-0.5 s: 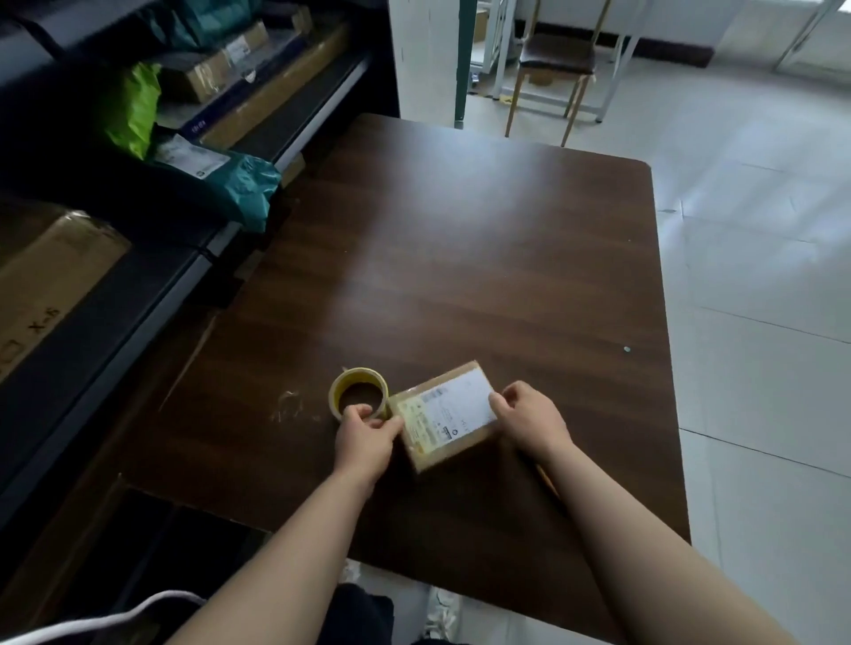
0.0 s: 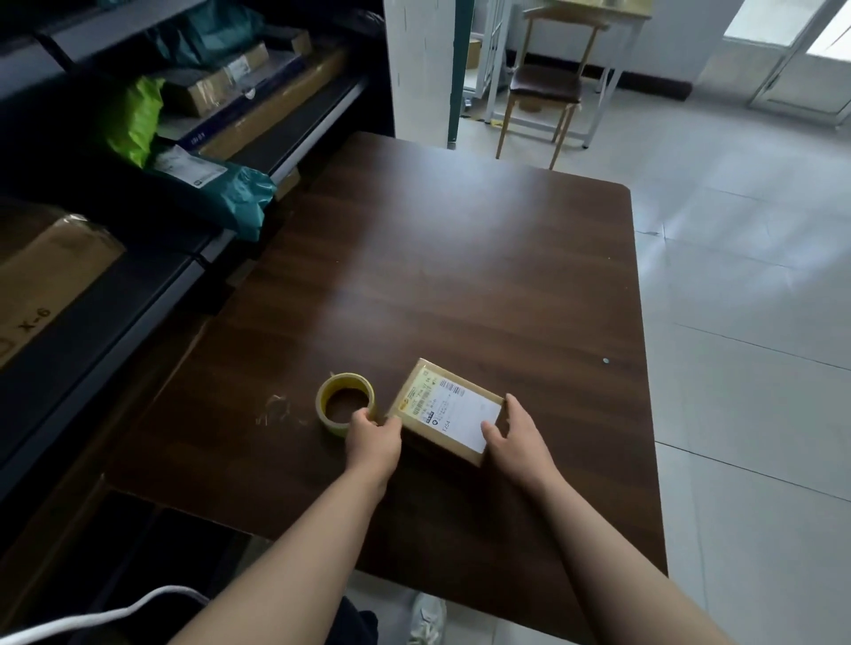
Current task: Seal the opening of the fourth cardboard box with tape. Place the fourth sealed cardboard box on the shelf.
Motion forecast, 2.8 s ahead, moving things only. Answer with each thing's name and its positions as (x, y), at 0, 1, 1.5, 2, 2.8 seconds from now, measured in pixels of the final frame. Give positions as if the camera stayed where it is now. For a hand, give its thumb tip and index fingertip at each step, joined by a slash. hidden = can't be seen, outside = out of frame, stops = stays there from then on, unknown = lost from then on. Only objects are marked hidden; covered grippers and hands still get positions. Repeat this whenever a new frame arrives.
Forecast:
small cardboard box with white shipping label: (447, 411) (249, 335) hidden hidden hidden
left hand: (393, 415)/(367, 407) (188, 375)/(160, 329) unknown
right hand: (486, 419)/(510, 394) (319, 324)/(321, 304) unknown

